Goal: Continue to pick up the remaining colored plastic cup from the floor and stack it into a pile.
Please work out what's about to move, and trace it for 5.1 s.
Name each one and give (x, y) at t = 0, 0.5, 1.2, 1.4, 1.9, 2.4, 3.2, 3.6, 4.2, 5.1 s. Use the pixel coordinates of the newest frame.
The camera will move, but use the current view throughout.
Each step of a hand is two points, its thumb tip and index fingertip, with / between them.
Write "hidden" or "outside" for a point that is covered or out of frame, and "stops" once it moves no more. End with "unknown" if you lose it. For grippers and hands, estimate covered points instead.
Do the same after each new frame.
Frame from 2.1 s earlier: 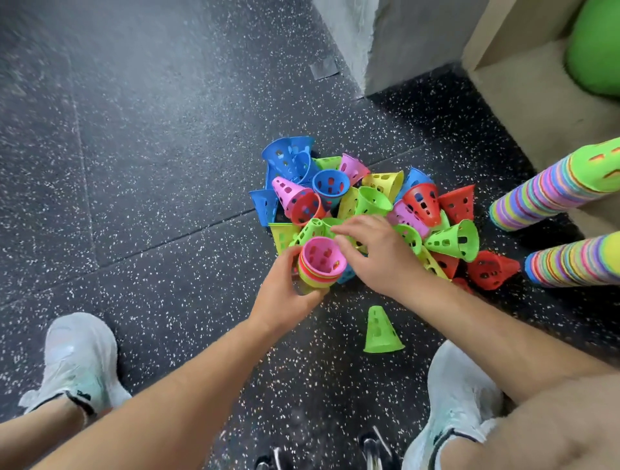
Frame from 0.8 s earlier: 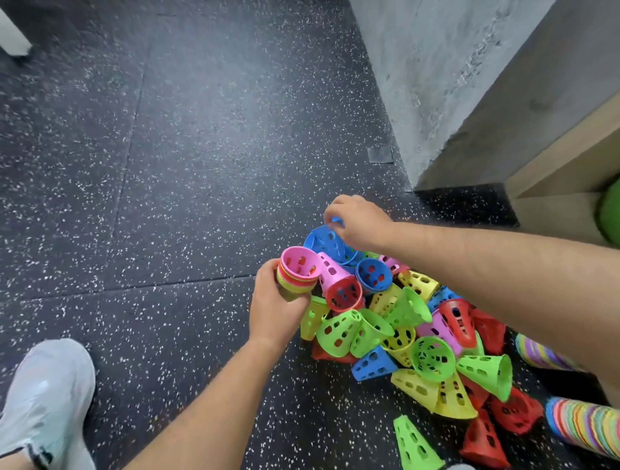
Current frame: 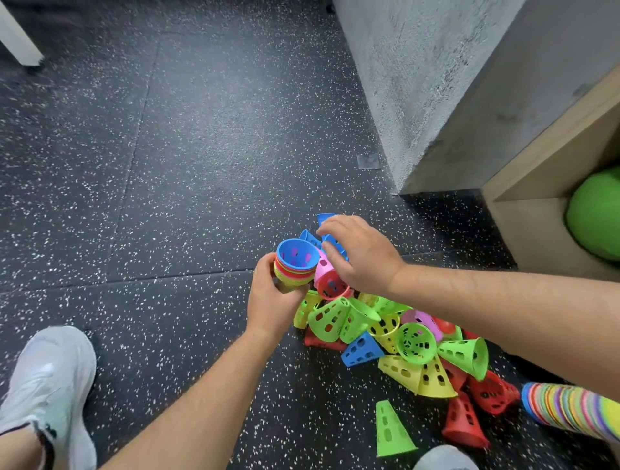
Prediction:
stack of nested colored cups: (295, 265) (300, 246) (294, 250) (286, 262) (268, 273) (272, 267) (266, 271) (259, 270) (267, 272) (287, 256)
blue perforated cup: (297, 254) (303, 238) (297, 240) (281, 254) hidden hidden hidden hidden hidden hidden
blue perforated cup: (327, 221) (327, 226) (316, 203) (297, 240) (276, 264) (280, 261) hidden hidden hidden hidden
blue perforated cup: (334, 247) (334, 247) (334, 247) (334, 247) (301, 245) (300, 236) (269, 261) (263, 259) (270, 263) hidden
blue perforated cup: (294, 267) (294, 267) (294, 267) (294, 267) (294, 267) (294, 267) (294, 267) (287, 272) (276, 231) (291, 246)
blue perforated cup: (309, 237) (309, 237) (309, 237) (309, 237) (309, 237) (309, 237) (309, 237) (309, 237) (309, 237) (326, 247)
left hand: (311, 280)/(289, 257) (312, 263)/(294, 239) (305, 268)/(286, 242) (301, 279)/(280, 253) (278, 295)/(259, 268) (279, 289)/(262, 261) (277, 294)/(258, 268) (270, 290)/(250, 266) (276, 293)/(259, 269) (297, 277)/(280, 250)
right hand: (327, 245)/(323, 235) (336, 211)/(335, 208) (333, 203)/(333, 200) (317, 255)/(316, 244) (301, 239)/(294, 230) (301, 239)/(308, 238) (282, 248)/(279, 241) (290, 256)/(286, 259) (300, 229)/(288, 219) (334, 247)/(320, 234)

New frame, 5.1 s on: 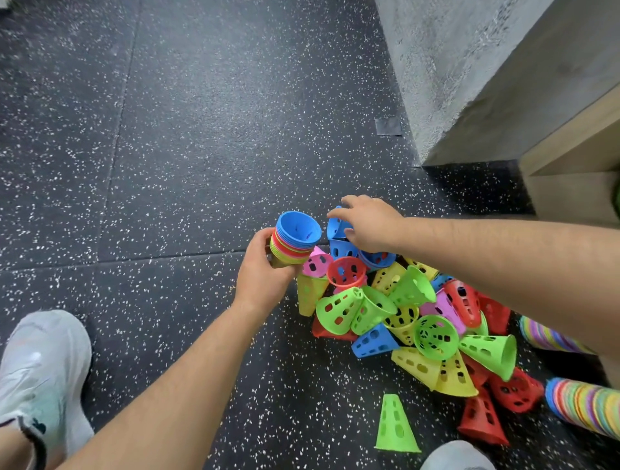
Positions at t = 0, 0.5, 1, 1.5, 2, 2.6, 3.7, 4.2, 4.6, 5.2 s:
stack of nested colored cups: (294, 239) (290, 241) (267, 264) (267, 259) (300, 256) (306, 243) (341, 247) (332, 247) (332, 236) (325, 245)
blue perforated cup: (338, 228) (318, 185) (271, 253) (271, 247) (303, 246) hidden hidden hidden hidden hidden
pink perforated cup: (317, 263) (317, 263) (317, 263) (297, 239) (335, 244) (319, 238) (366, 252) hidden hidden hidden
blue perforated cup: (378, 258) (378, 258) (378, 258) (378, 258) (378, 258) (374, 249) (390, 228) (341, 237) (340, 225) (335, 233)
red cup nested in blue cup: hidden hidden hidden hidden hidden hidden (386, 273) (377, 256) (370, 250) (393, 215)
left hand: (304, 263)/(286, 233) (302, 264)/(282, 237) (278, 290)/(259, 265) (275, 288)/(256, 257) (307, 284)/(289, 249) (313, 269)/(294, 237) (340, 277)/(329, 241) (335, 278)/(318, 240) (332, 264)/(317, 228) (333, 272)/(311, 236)
right hand: (347, 228)/(332, 213) (336, 195)/(334, 190) (315, 256)/(312, 256) (302, 251)/(314, 220) (321, 248)/(339, 200) (353, 250)/(358, 213) (386, 239)/(391, 198) (388, 263)/(381, 224) (366, 269)/(361, 226) (390, 234)/(392, 196)

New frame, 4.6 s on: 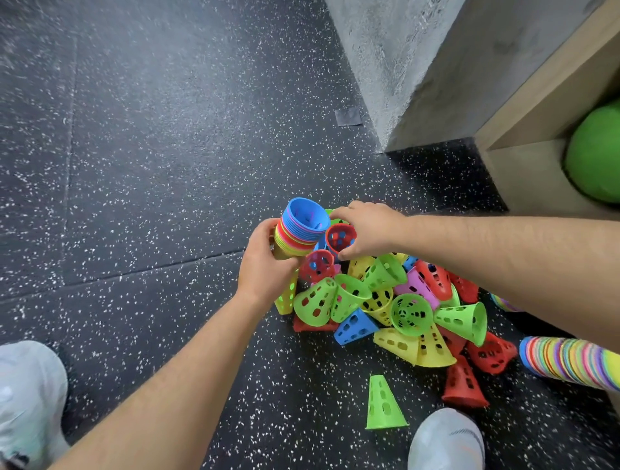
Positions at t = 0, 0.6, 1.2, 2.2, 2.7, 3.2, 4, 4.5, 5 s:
stack of nested colored cups: (300, 229) (293, 238) (268, 248) (244, 256) (272, 253) (271, 252) (294, 240) (295, 234) (284, 238)
red cup nested in blue cup: (340, 238) (351, 201) (277, 232) (252, 240) hidden hidden hidden hidden hidden
green cup nested in yellow cup: (286, 295) (286, 295) (286, 295) (275, 205) (282, 236) (280, 235) hidden hidden hidden
red perforated cup: (318, 266) (318, 266) (318, 266) (318, 266) (318, 266) (311, 266) (305, 222) (307, 220) (294, 221)
green perforated cup: (334, 216) (334, 216) (334, 216) (334, 216) (334, 216) (334, 216) (334, 216) (338, 217) (330, 172)
left hand: (304, 257)/(284, 223) (304, 265)/(278, 232) (272, 278)/(250, 244) (252, 283)/(230, 256) (277, 284)/(255, 253) (275, 283)/(254, 251) (293, 274)/(277, 241) (295, 266)/(278, 233) (288, 271)/(269, 238)
right hand: (337, 257)/(329, 216) (349, 220)/(350, 183) (308, 242)/(308, 212) (292, 209)/(296, 206) (322, 237)/(314, 234) (322, 259)/(318, 258) (342, 238)/(330, 216) (335, 236)/(337, 207) (322, 190)/(342, 155)

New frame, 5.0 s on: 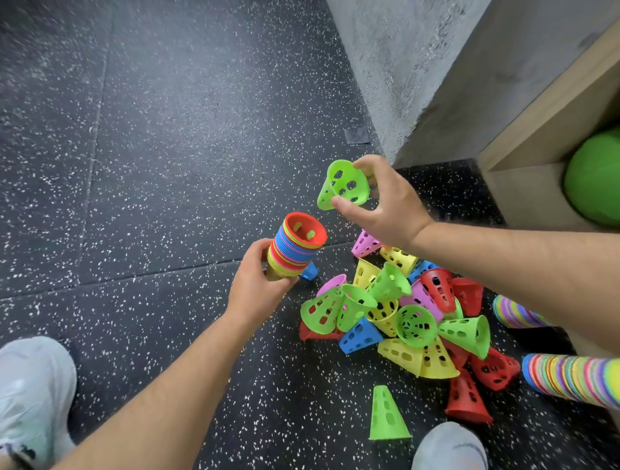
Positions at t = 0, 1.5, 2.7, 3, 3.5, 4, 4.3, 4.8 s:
stack of nested colored cups: (294, 246) (283, 256) (277, 328) (274, 313) (322, 318) (304, 341) (305, 343) (271, 359)
green perforated cup: (343, 185) (284, 238) hidden hidden hidden hidden hidden hidden
blue perforated cup: (309, 271) (301, 229) (287, 314) (283, 298) hidden hidden hidden hidden
green perforated cup: (322, 311) (322, 311) (341, 298) (346, 294) (351, 310) (314, 323) (316, 324) hidden
green perforated cup: (354, 306) (354, 306) (354, 306) (354, 306) (354, 306) (352, 304) (356, 299) (280, 336)
left hand: (297, 278)/(281, 246) (289, 286)/(272, 253) (278, 367)/(264, 322) (278, 354)/(262, 311) (322, 361)/(304, 313) (304, 386)/(287, 339) (308, 386)/(289, 338) (273, 398)/(250, 358)
right hand: (334, 201)/(354, 169) (317, 247)/(321, 240) (323, 326)/(312, 311) (324, 315)/(333, 274) (354, 326)/(366, 300) (355, 322)/(354, 312) (370, 326)/(367, 316) (318, 362)/(307, 330)

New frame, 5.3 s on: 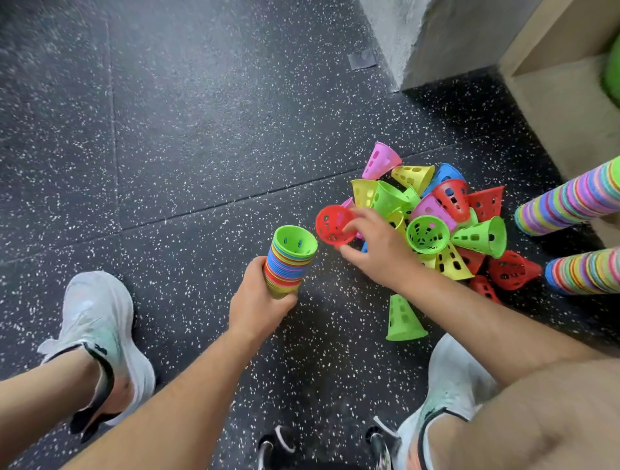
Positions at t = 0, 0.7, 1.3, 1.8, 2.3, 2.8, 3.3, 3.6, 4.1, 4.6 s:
stack of nested colored cups: (288, 261) (313, 230) (309, 221) (333, 195) (334, 182) (326, 194) (289, 225) (278, 228) (307, 215) (335, 208)
red perforated cup: (335, 225) (319, 219) (317, 212) hidden hidden hidden hidden hidden hidden hidden
pink perforated cup: (348, 204) (348, 204) (348, 192) (354, 157) (345, 164) (336, 175) hidden hidden hidden hidden
pink perforated cup: (381, 160) (381, 160) (381, 160) (381, 160) (377, 162) (362, 126) (296, 206) (286, 209) (307, 198) hidden
yellow perforated cup: (364, 193) (364, 193) (364, 193) (364, 193) (364, 193) (364, 193) (364, 193) (310, 217) (334, 155) (356, 180)
left hand: (294, 293)/(271, 263) (318, 258)/(296, 228) (313, 252)/(293, 222) (336, 226)/(317, 194) (333, 214)/(317, 181) (326, 226)/(309, 195) (293, 258)/(271, 230) (282, 260)/(261, 233) (308, 248)/(289, 217) (334, 241)/(318, 212)
right hand: (344, 247)/(347, 236) (349, 208)/(350, 192) (361, 196)/(360, 195) (373, 170)/(369, 166) (387, 148)/(393, 141) (387, 132)/(384, 126) (332, 194)/(318, 174) (309, 216)/(306, 208) (350, 177)/(345, 171) (376, 202)/(375, 176)

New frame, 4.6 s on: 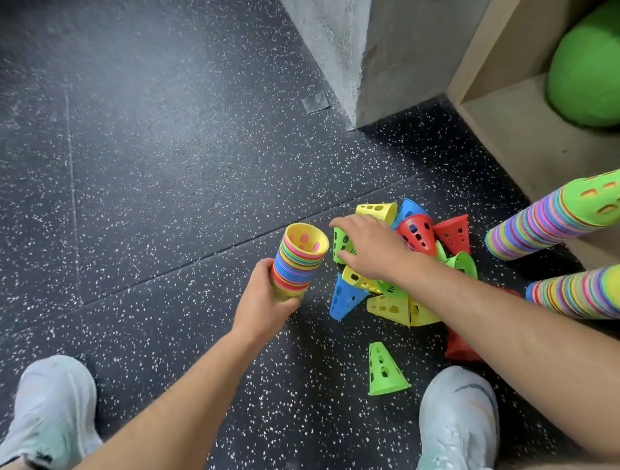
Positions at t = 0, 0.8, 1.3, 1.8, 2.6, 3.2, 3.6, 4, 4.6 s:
stack of nested colored cups: (297, 260) (313, 249) (320, 243) (313, 251) (294, 309) (294, 323) (301, 334) (313, 357) (301, 344)
green perforated cup: (343, 245) (326, 228) (331, 224) (323, 231) hidden hidden hidden hidden hidden
yellow perforated cup: (378, 212) (378, 212) (376, 211) (349, 192) (305, 284) (306, 298) hidden hidden hidden
blue perforated cup: (346, 297) (346, 297) (346, 297) (346, 297) (339, 299) (325, 263) (316, 295) (331, 317) (311, 299)
green perforated cup: (385, 371) (385, 371) (385, 371) (385, 371) (385, 371) (385, 371) (385, 371) (377, 367) (338, 306)
left hand: (300, 296)/(281, 266) (313, 285)/(295, 254) (317, 279)/(302, 247) (310, 288)/(294, 256) (294, 349)/(273, 315) (291, 364)/(272, 332) (296, 381)/(279, 341) (306, 401)/(288, 359) (298, 386)/(278, 347)
right hand: (338, 250)/(335, 222) (357, 217)/(355, 203) (376, 221)/(377, 215) (377, 198)/(372, 176) (351, 295)/(343, 291) (353, 282)/(345, 265) (379, 385)/(377, 384) (385, 410)/(378, 376) (333, 346)/(345, 288)

